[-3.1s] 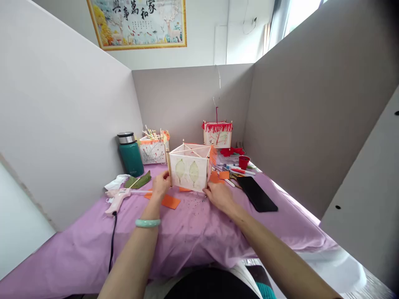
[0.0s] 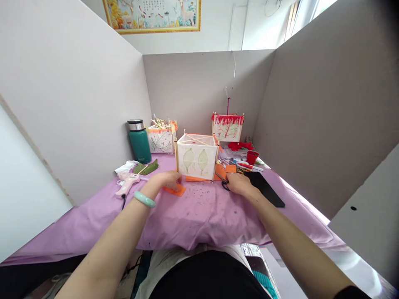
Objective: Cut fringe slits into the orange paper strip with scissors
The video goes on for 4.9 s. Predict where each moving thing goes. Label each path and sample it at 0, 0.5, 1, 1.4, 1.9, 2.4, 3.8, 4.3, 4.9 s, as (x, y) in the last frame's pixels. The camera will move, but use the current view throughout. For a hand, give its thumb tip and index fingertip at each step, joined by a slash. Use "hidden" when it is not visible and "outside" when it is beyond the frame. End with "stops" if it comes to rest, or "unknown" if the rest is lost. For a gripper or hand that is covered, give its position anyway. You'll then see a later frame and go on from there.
orange paper strip: (175, 190) (176, 173) (182, 165) (183, 160) (187, 180) (183, 181) (182, 191) stops
black-handled scissors: (225, 183) (229, 170) (216, 164) (228, 163) (211, 174) (211, 173) (205, 181) stops
left hand: (177, 191)/(180, 186) (178, 167)/(175, 170) (179, 164)/(178, 166) (182, 157)/(180, 159) (190, 172)/(188, 174) (190, 168)/(192, 167) (198, 177)/(199, 177) stops
right hand: (225, 185)/(227, 182) (228, 173)/(226, 169) (213, 167)/(213, 161) (224, 161)/(225, 156) (213, 180)/(208, 172) (211, 179)/(208, 172) (203, 192)/(201, 180) stops

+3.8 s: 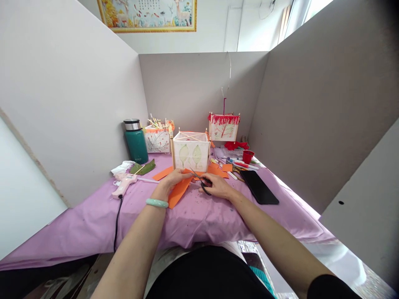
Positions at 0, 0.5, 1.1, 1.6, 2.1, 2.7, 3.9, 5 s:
left hand: (195, 176)/(196, 176) (195, 177)/(197, 177) (195, 178)/(197, 178) (195, 177)/(196, 178) (192, 173)/(190, 174) stops

